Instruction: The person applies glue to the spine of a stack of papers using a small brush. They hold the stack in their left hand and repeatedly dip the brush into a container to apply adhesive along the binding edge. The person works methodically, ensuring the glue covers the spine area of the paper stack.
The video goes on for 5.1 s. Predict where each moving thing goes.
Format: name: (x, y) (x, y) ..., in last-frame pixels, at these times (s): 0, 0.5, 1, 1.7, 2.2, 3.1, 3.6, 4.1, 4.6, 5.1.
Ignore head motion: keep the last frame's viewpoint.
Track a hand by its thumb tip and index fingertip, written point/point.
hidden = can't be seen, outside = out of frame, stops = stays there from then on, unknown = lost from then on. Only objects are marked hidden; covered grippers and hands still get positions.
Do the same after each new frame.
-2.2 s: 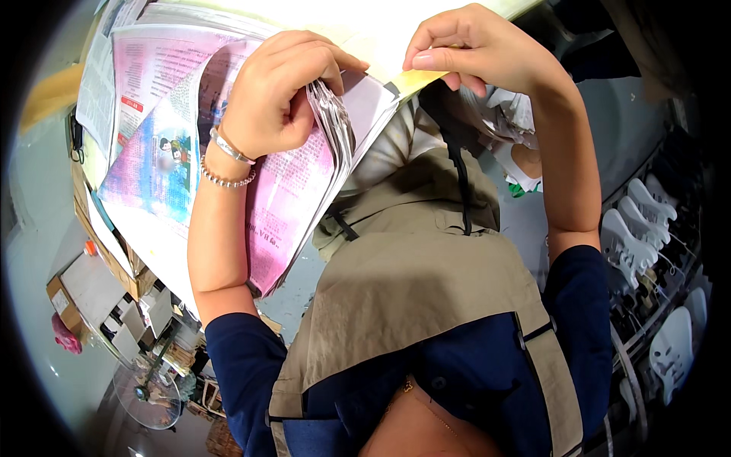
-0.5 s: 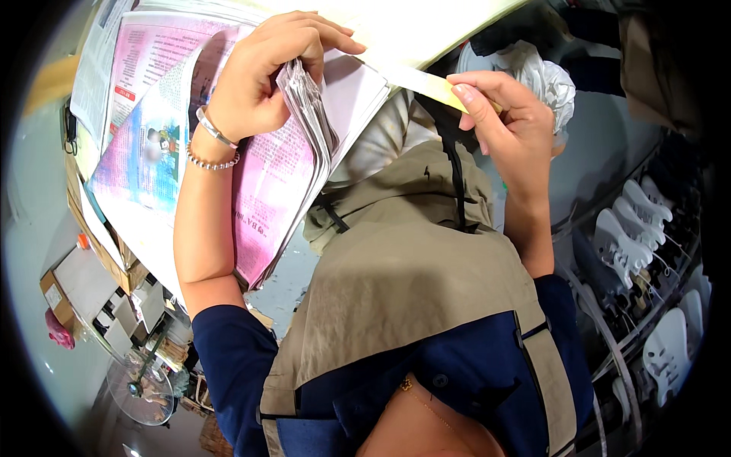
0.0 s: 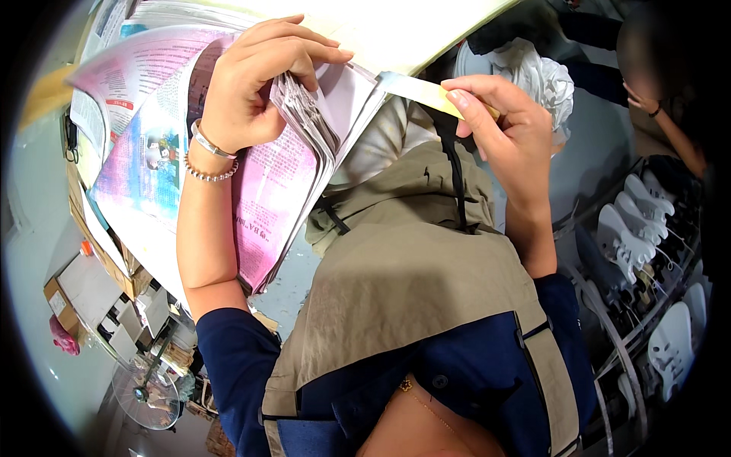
yellow-handled flat blade: (437, 97) (445, 99) (423, 107) (437, 92) (435, 95) (433, 95) (433, 95) (433, 94) (457, 52) (430, 44)
left hand: (317, 127)/(290, 87) (313, 118)/(286, 89) (313, 123)/(287, 89) (294, 111)/(290, 89) (319, 129)/(289, 95) (308, 127)/(292, 98) (291, 107)/(291, 89) stops
right hand: (456, 94)/(446, 85) (466, 102)/(458, 89) (448, 110)/(439, 94) (458, 93)/(450, 82) (455, 97)/(446, 83) unknown

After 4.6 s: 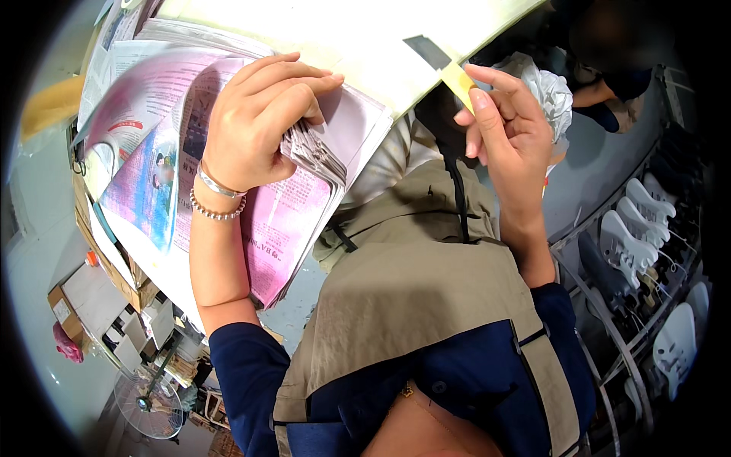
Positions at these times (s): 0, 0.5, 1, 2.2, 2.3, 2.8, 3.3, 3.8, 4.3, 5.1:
yellow-handled flat blade: (456, 77) (430, 70) (430, 78) (347, 196) (325, 229) (353, 257) (444, 119) (429, 124) (431, 122) (444, 103)
stack of pink printed newspaper sheets: (280, 201) (278, 201) (278, 200) (267, 213) (261, 217) (259, 221) (273, 209) (276, 204) stops
left hand: (301, 134)/(293, 120) (302, 133)/(296, 120) (297, 121)/(311, 111) (311, 110)/(290, 103) (282, 97)/(278, 95) (255, 97)/(261, 109) (322, 134)/(295, 119) (307, 135)/(311, 120) (315, 145)/(311, 121) (279, 129)/(314, 119)
right hand: (475, 95)/(464, 71) (449, 102)/(433, 79) (448, 64)/(437, 61) (352, 189)/(351, 188) (330, 226)/(330, 223) (360, 247)/(350, 242) (463, 117)/(454, 105) (447, 124)/(439, 113) (447, 122)/(438, 112) (462, 98)/(449, 91)

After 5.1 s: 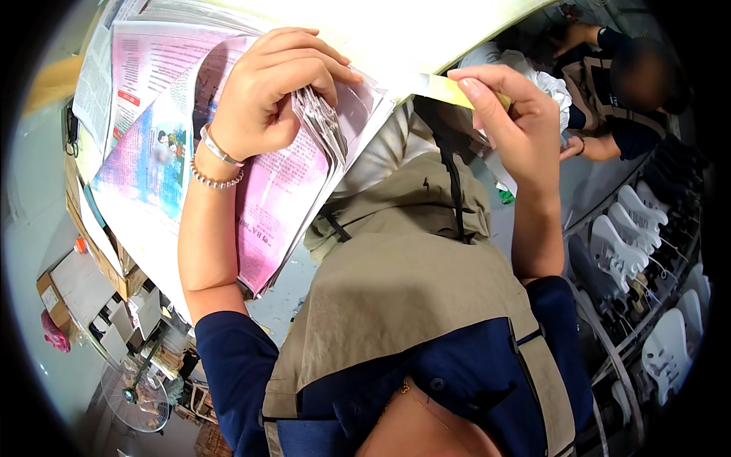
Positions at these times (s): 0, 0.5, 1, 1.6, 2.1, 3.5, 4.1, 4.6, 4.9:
yellow-handled flat blade: (447, 90) (424, 58) (400, 90) (280, 287) (454, 107) hidden (448, 88) (432, 64) (408, 76)
stack of pink printed newspaper sheets: (274, 179) (280, 181) (280, 182) (245, 203) (270, 187) (273, 182) stops
left hand: (279, 107)/(316, 98) (291, 103)/(331, 91) (309, 102)/(331, 88) (260, 46)/(264, 59) (336, 96)/(317, 91) (315, 106)/(301, 96) (317, 109)/(304, 98) (307, 102)/(318, 94) (303, 103)/(322, 93)
right hand: (464, 86)/(452, 79) (416, 43)/(413, 50) (395, 79)/(395, 84) (288, 280)/(289, 275) (473, 110)/(463, 97) unknown

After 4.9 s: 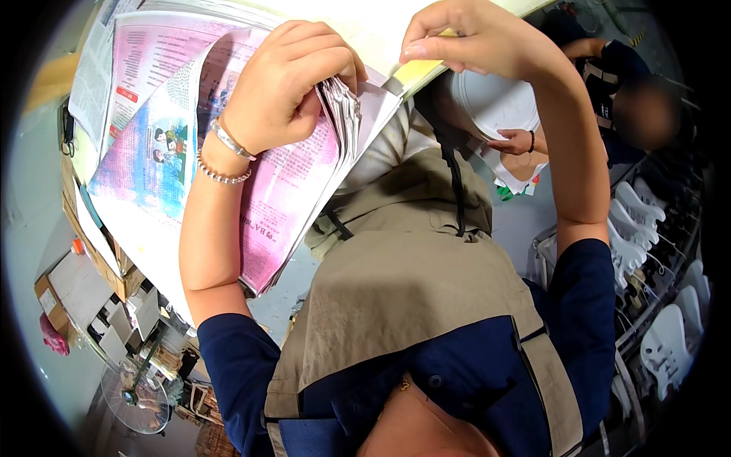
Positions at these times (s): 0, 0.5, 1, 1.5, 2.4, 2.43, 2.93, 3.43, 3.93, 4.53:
yellow-handled flat blade: (416, 71) (396, 123) (287, 287) (458, 102) (456, 87) (453, 87) (422, 73) (391, 138) (290, 289) (450, 100)
stack of pink printed newspaper sheets: (279, 176) (278, 180) (254, 194) (275, 182) (277, 175) (277, 175) (284, 174) (277, 182) (257, 195) (285, 178)
left hand: (309, 96)/(329, 86) (322, 94)/(337, 83) (302, 48)/(297, 59) (331, 92)/(322, 82) (308, 116)/(312, 92) (309, 117)/(313, 92) (333, 99)/(332, 85) (330, 93)/(327, 82) (285, 52)/(281, 59) (338, 98)/(332, 88)
right hand: (409, 54)/(413, 60) (390, 111)/(390, 116) (292, 283)/(294, 275) (476, 105)/(467, 94) (472, 85)/(461, 77) (471, 83)/(459, 76) (418, 58)/(419, 65) (387, 130)/(385, 132) (296, 289)/(300, 276) (463, 97)/(455, 90)

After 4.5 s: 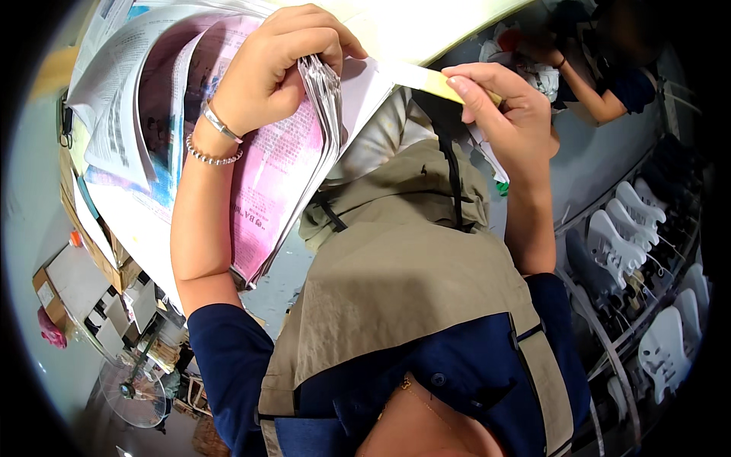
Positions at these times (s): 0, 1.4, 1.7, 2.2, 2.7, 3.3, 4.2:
yellow-handled flat blade: (441, 86) (439, 78) (439, 77) (437, 78) (442, 60) (403, 57) (276, 278)
stack of pink printed newspaper sheets: (271, 165) (271, 162) (271, 161) (272, 162) (273, 160) (273, 161) (233, 187)
left hand: (324, 83)/(319, 75) (307, 89)/(302, 76) (305, 89)/(305, 74) (295, 91)/(308, 72) (297, 90)/(311, 75) (311, 92)/(319, 73) (249, 12)/(250, 45)
right hand: (453, 83)/(445, 76) (454, 75)/(447, 65) (452, 74)/(447, 67) (451, 76)/(446, 67) (457, 49)/(449, 47) (397, 41)/(400, 51) (284, 271)/(287, 262)

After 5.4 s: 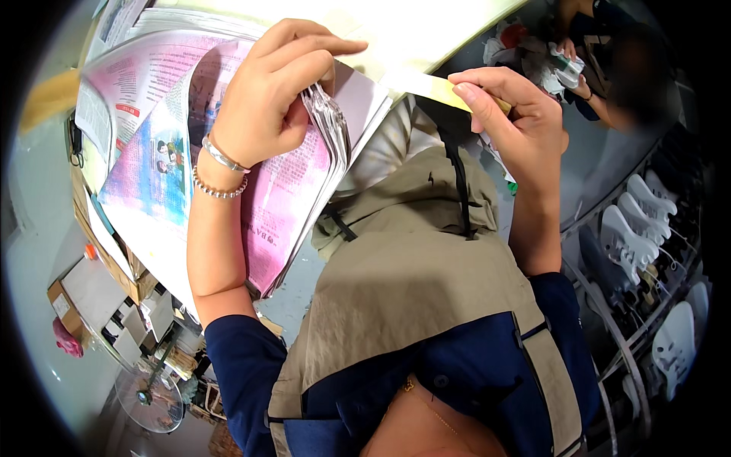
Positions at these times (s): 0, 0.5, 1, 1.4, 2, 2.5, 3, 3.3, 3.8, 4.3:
yellow-handled flat blade: (447, 93) (445, 92) (436, 60) (426, 59) (388, 113) (292, 287) (470, 95) (446, 89) (441, 94) (447, 79)
stack of pink printed newspaper sheets: (280, 184) (280, 182) (279, 182) (278, 181) (274, 186) (243, 205) (279, 189) (277, 183) stops
left hand: (296, 102)/(307, 88) (298, 106)/(304, 94) (294, 98)/(320, 88) (295, 97)/(325, 88) (307, 96)/(319, 86) (234, 43)/(246, 61) (312, 90)/(318, 87) (283, 94)/(317, 79) (299, 101)/(297, 93) (309, 100)/(301, 96)
right hand: (462, 87)/(453, 80) (463, 86)/(454, 79) (437, 38)/(433, 40) (415, 39)/(425, 45) (378, 101)/(383, 108) (297, 284)/(299, 275) (484, 93)/(473, 84) (460, 84)/(454, 78) (457, 90)/(450, 80) (461, 71)/(452, 64)

